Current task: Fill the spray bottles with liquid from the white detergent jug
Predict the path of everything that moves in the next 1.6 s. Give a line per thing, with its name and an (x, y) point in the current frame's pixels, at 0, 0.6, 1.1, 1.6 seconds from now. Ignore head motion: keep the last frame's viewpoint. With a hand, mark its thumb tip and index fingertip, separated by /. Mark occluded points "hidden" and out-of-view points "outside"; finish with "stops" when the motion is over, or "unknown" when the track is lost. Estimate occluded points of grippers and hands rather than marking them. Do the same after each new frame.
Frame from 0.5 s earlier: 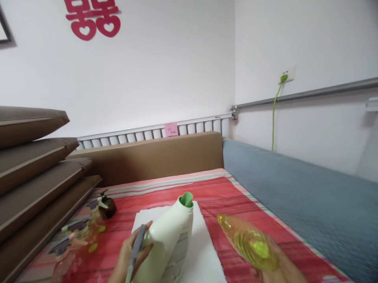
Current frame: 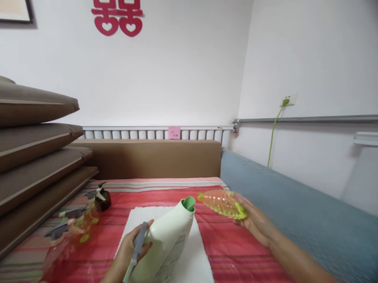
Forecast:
translucent yellow spray bottle body: (223, 204) (217, 200) (216, 196) (217, 193)
right hand: (233, 196)/(230, 194) (223, 188)/(222, 188) (219, 183)/(221, 181) (218, 181)/(221, 178)

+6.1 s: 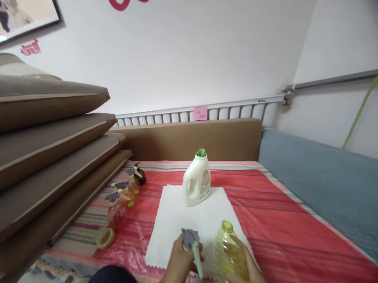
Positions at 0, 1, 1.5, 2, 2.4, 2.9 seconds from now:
translucent yellow spray bottle body: hidden (192, 225) (194, 226) (182, 219) stops
gray and green spray head with tube: (191, 241) (169, 200) (165, 201) (162, 197) stops
left hand: (203, 246)/(198, 235) (172, 202)/(171, 201) (170, 205)/(168, 197) (158, 189)/(157, 199) (157, 180)/(153, 193) (160, 183)/(156, 198)

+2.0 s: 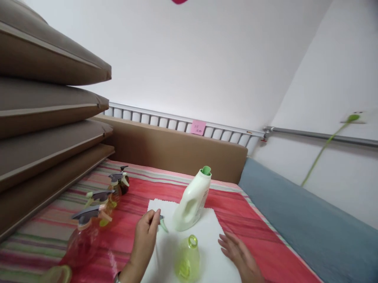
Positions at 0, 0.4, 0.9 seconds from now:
left hand: (160, 209)/(156, 224) (167, 199)/(158, 217) (160, 201)/(152, 220)
right hand: (231, 241)/(223, 234) (214, 202)/(213, 222) (210, 197)/(210, 224)

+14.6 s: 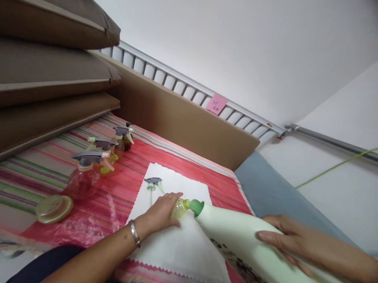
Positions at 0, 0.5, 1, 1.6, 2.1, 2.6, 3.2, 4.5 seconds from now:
white detergent jug with green spout: hidden hidden (211, 184) (202, 181) (200, 178) stops
translucent yellow spray bottle body: (178, 209) (177, 205) (174, 208) (156, 173) (146, 169) (145, 169) (182, 212) (178, 215)
gray and green spray head with tube: (154, 183) (154, 183) (154, 183) (155, 184) (157, 185) (165, 179) (266, 192) (198, 203)
left hand: (180, 228)/(184, 195) (179, 224)/(181, 195) (173, 230)/(176, 195) (163, 183)/(156, 163) (154, 172)/(147, 155) (155, 174)/(148, 157) (183, 237)/(182, 199) (181, 239)/(181, 204)

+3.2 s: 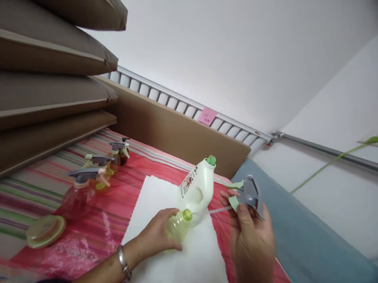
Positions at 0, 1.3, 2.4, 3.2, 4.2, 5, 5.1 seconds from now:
translucent yellow spray bottle body: (178, 226) (174, 229) (168, 232) (169, 235) (167, 234) (167, 237) (167, 237)
gray and green spray head with tube: (248, 197) (193, 214) (191, 215) (189, 215) (186, 211) (184, 215) (184, 216)
left hand: (180, 252)/(178, 211) (178, 255)/(177, 217) (179, 230)/(183, 211) (179, 230)/(184, 212) (177, 229)/(181, 210) (177, 233)/(182, 213) (178, 235)/(182, 215)
right hand: (240, 198)/(250, 184) (183, 220)/(184, 209) (178, 221)/(182, 212) (179, 220)/(182, 211) (178, 220)/(181, 212) (188, 214)/(187, 207) (184, 213)/(182, 209)

